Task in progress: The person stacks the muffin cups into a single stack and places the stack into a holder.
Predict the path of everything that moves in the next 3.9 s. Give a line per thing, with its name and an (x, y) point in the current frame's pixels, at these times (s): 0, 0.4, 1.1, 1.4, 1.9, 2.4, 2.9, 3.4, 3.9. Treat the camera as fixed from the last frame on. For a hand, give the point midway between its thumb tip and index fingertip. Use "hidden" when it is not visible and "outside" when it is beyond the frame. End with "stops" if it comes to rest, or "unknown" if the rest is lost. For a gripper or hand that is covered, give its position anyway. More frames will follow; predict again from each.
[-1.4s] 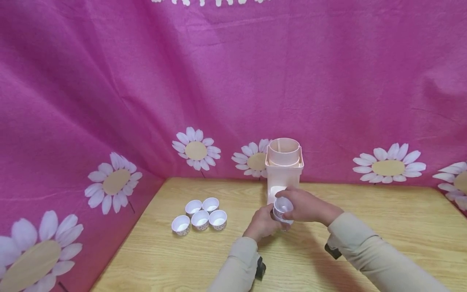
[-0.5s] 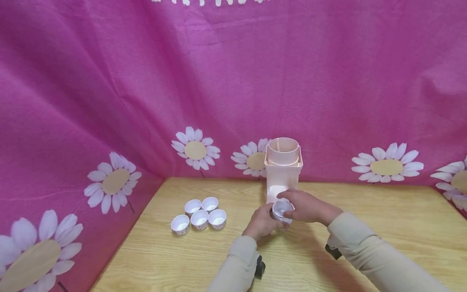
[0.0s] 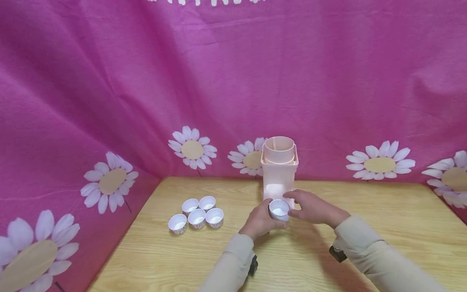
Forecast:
left hand: (282, 211) (271, 204) (249, 202) (240, 206) (226, 205) (211, 201) (186, 210) (186, 218) (188, 224)
right hand: (286, 201) (291, 200) (282, 205) (278, 207) stops

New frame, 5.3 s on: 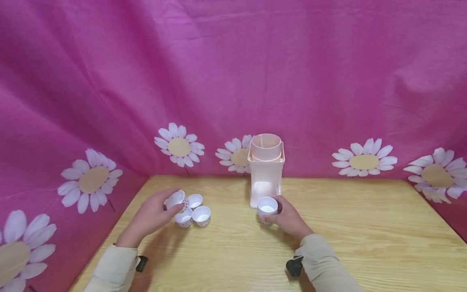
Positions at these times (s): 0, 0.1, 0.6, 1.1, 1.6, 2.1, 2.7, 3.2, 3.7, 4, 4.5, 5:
white patterned muffin cup: (175, 201) (185, 199) (243, 203) (267, 198) (267, 202) (269, 207) stops
white patterned muffin cup: (184, 217) (184, 217) (184, 217) (184, 217) (184, 217) (184, 217) (184, 217) (184, 217) (182, 217) (184, 215) (175, 232) (172, 230)
left hand: (187, 195) (198, 194) (251, 198) (270, 198) (269, 201) (270, 208) (262, 195) (196, 206) (190, 213) (191, 213) (190, 221) (182, 223)

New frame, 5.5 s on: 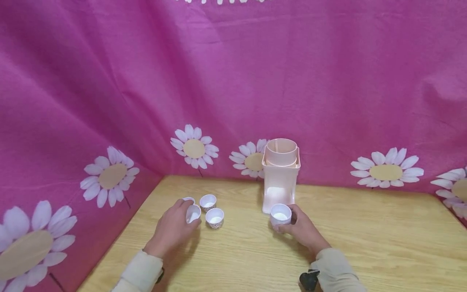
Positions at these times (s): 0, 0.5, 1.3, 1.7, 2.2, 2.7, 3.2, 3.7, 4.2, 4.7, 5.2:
white patterned muffin cup: (193, 214) (228, 195) (272, 198) (283, 207) (283, 209) (280, 212) stops
left hand: (202, 209) (236, 192) (277, 197) (286, 205) (286, 208) (279, 202) (229, 187) (187, 189) (192, 200) (195, 202) (195, 206)

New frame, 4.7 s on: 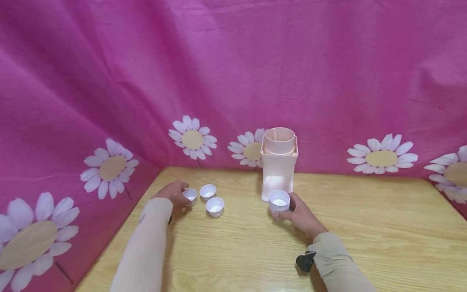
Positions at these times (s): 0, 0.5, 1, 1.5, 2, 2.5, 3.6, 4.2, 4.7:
white patterned muffin cup: (189, 196) (189, 196) (187, 192) (183, 184) (183, 180) (194, 171) (273, 186) (278, 196) (280, 201)
left hand: (195, 193) (195, 197) (194, 189) (190, 183) (190, 179) (201, 167) (278, 185) (281, 195) (282, 200)

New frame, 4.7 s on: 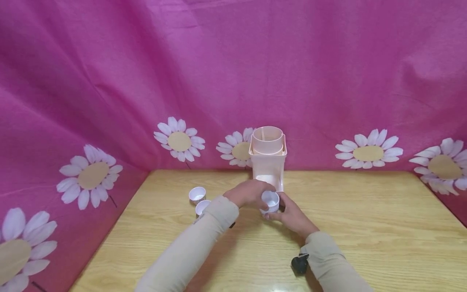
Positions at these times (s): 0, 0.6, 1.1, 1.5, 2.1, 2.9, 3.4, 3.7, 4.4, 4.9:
white patterned muffin cup: (197, 195) (197, 195) (197, 195) (197, 195) (197, 195) (198, 197) (194, 196) (187, 193) (194, 175) (207, 175)
left hand: (272, 199) (263, 191) (234, 185) unknown

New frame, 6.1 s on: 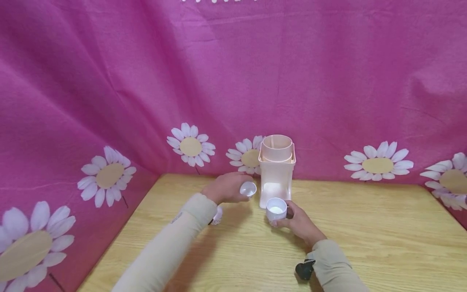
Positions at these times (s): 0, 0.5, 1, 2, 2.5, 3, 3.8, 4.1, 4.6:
white patterned muffin cup: (248, 191) (262, 194) (274, 197) (277, 206) stops
left hand: (254, 190) (268, 193) (278, 197) (280, 202) (245, 195) (218, 202) (220, 213) stops

